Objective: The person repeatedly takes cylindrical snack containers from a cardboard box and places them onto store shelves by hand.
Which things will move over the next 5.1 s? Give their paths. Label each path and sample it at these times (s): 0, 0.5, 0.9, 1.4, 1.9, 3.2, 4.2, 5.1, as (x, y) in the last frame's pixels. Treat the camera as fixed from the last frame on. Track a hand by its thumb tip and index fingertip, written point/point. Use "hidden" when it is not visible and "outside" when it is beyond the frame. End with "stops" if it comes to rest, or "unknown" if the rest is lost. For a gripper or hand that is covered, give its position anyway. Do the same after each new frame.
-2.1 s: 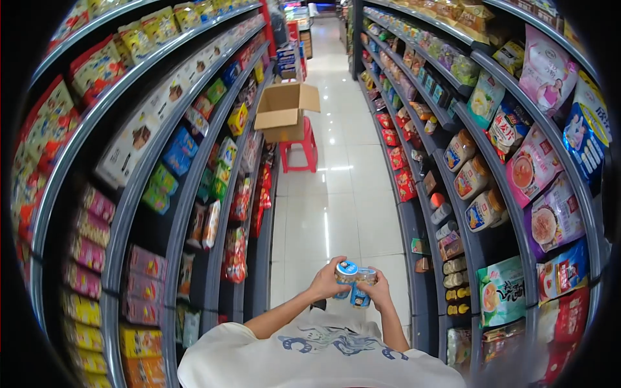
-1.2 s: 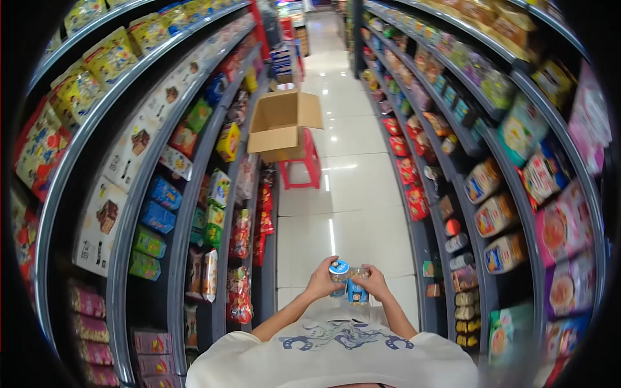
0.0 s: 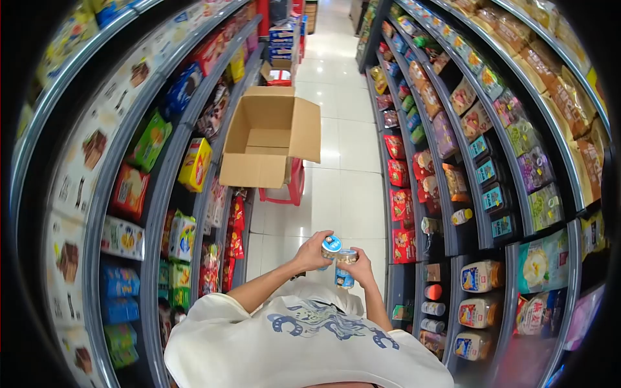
blue-labeled jar of round biscuits: (330, 250) (306, 216) (272, 167) (269, 129) (281, 161) hidden (283, 171) hidden
blue-labeled jar of round biscuits: (345, 269) (322, 231) (295, 167) (310, 136) (338, 175) (279, 112) (271, 169) hidden
left hand: (330, 261)/(330, 233) (307, 222)/(303, 197) (279, 170)/(261, 152) (274, 131)/(265, 113) (280, 160)/(282, 151) (280, 118)/(280, 109) (268, 166)/(267, 163) (287, 201)/(273, 196)
right hand: (338, 264)/(352, 250) (316, 228)/(328, 214) (292, 170)/(289, 155) (307, 136)/(312, 128) (337, 170)/(351, 172) (283, 122)/(289, 105) (331, 215)/(340, 217) (365, 195)/(364, 196)

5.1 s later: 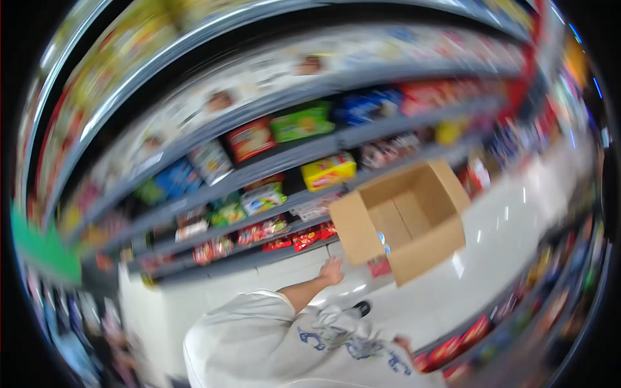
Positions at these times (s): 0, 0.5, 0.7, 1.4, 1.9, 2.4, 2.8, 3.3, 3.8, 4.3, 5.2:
blue-labeled jar of round biscuits: hidden hidden hidden (60, 236) (60, 236) (60, 236) (60, 236) (60, 236) (60, 236) (60, 236) (61, 255)
yellow-lidded jar of biscuit sticks: hidden hidden hidden (61, 232) (61, 232) (61, 232) (61, 232) (61, 232) (61, 232) (61, 232) (61, 251)
left hand: (340, 276)/(340, 260) (256, 343)/(256, 344) (242, 354)/(243, 355) (214, 357)/(219, 358) (202, 360)/(207, 362) (173, 348)/(176, 350) (139, 319)/(141, 320) (90, 283)/(89, 283) (59, 246)/(54, 244) (59, 239)/(53, 236) (62, 255)/(55, 259)
right hand: (395, 339)/(394, 339) (345, 304)/(345, 304) (305, 314)/(308, 312) (221, 299)/(225, 299) (186, 299)/(189, 299) (179, 294)/(183, 293) (150, 287)/(154, 285) (110, 283)/(111, 281) (79, 268)/(77, 266) (56, 241)/(52, 237) (60, 257)/(54, 253)

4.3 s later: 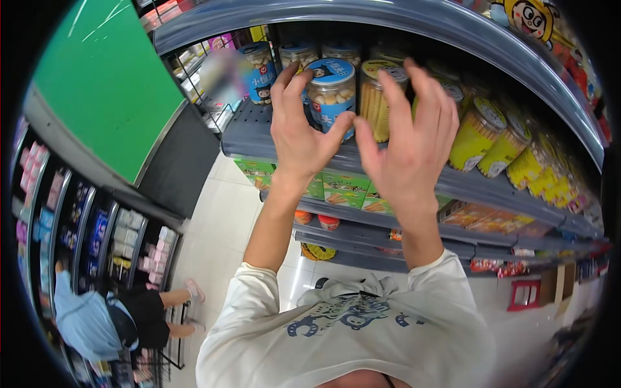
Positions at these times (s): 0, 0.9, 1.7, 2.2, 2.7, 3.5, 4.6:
blue-labeled jar of round biscuits: (332, 96) (312, 196) (438, 372) (466, 355) (418, 329) (379, 107) (324, 97)
yellow-lidded jar of biscuit sticks: (380, 100) (368, 193) (424, 381) (466, 366) (437, 360) (389, 326) (378, 314)
left hand: (346, 112)/(309, 71) (345, 207)/(284, 226) (434, 380)/(455, 370) (464, 364)/(481, 350) (424, 346)/(425, 321) (392, 122)/(363, 70) (333, 105)/(297, 67)
right hand: (369, 122)/(386, 83) (362, 227)/(385, 205) (431, 383)/(443, 380) (470, 369)/(482, 364) (442, 362)/(456, 353) (389, 332)/(413, 315) (372, 324)/(400, 301)

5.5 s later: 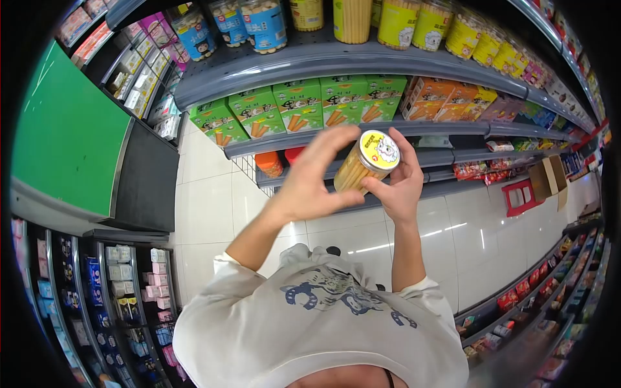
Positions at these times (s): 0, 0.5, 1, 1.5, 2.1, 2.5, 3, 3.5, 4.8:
yellow-lidded jar of biscuit sticks: (367, 163) (298, 79) (311, 11) (314, 14) stops
left hand: (356, 187)/(349, 126) (310, 102)/(266, 44) (332, 13)/outside (344, 37)/(339, 15) (349, 260)/(343, 259) (410, 237)/(404, 236) (495, 222)/(493, 218) (510, 212)/(506, 209) (545, 193)/(542, 193)
right hand: (360, 180)/(389, 133) (355, 178)/(368, 144) (386, 203)/(391, 186) (407, 213)/(411, 197) (465, 270)/(465, 262) (477, 276)/(475, 275) (488, 301)/(487, 302) (495, 278)/(493, 279) (563, 210)/(562, 213)

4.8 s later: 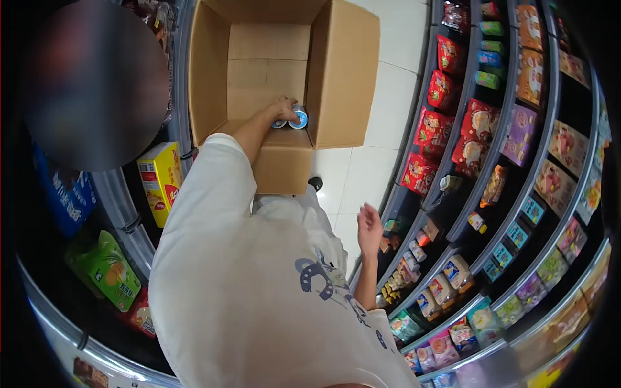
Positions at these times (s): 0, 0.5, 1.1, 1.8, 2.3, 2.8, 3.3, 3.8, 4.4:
blue-labeled jar of round biscuits: (298, 117) (300, 114) (301, 109) (287, 248) (316, 338) (301, 355) (286, 367) stops
blue-labeled jar of round biscuits: (278, 122) (269, 118) (257, 114) (303, 301) (327, 345) (315, 361) (293, 369) stops
left hand: (295, 123)/(293, 100) (283, 125)/(289, 113) (269, 110)/(260, 97) (306, 298)/(284, 303) (325, 346)/(321, 348) (313, 361)/(313, 363) (291, 370)/(290, 370) (286, 369)/(282, 369) (289, 367)/(284, 366)
right hand: (359, 214)/(364, 204) (278, 120)/(282, 112) (284, 116)/(288, 113) (293, 250)/(276, 244) (309, 344)/(300, 344) (297, 358)/(292, 358) (282, 372)/(278, 367) (282, 369)/(277, 365) (287, 369)/(282, 366)

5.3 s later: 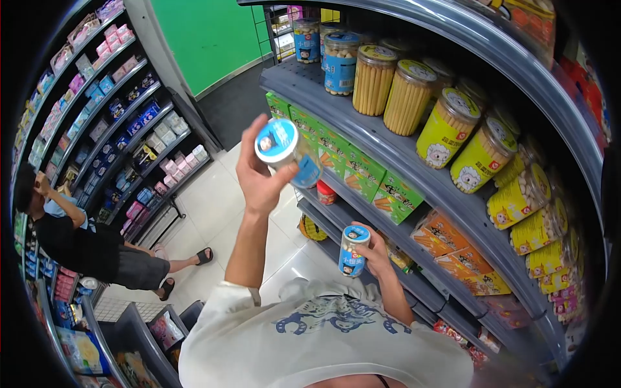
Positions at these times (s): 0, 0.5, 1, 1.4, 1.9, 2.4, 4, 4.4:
blue-labeled jar of round biscuits: (353, 251) (337, 232) (328, 225) (323, 222) (306, 186) (267, 100) (296, 53) (296, 53)
blue-labeled jar of round biscuits: (287, 153) (286, 47) (313, 52) (313, 51) hidden hidden hidden hidden
left hand: (300, 166)/(264, 118) (289, 46)/(262, 23) (319, 51)/(304, 27) (309, 60)/(292, 34) (292, 187)/(295, 148) (263, 103)/(236, 70) (279, 56)/(263, 34) (284, 255)/(279, 249)
right hand: (354, 247)/(354, 225) (334, 220)/(342, 202) (324, 216)/(335, 198) (317, 212)/(329, 193) (287, 177)/(314, 157) (285, 173)/(300, 154) (309, 190)/(314, 178) (303, 224)/(308, 218)

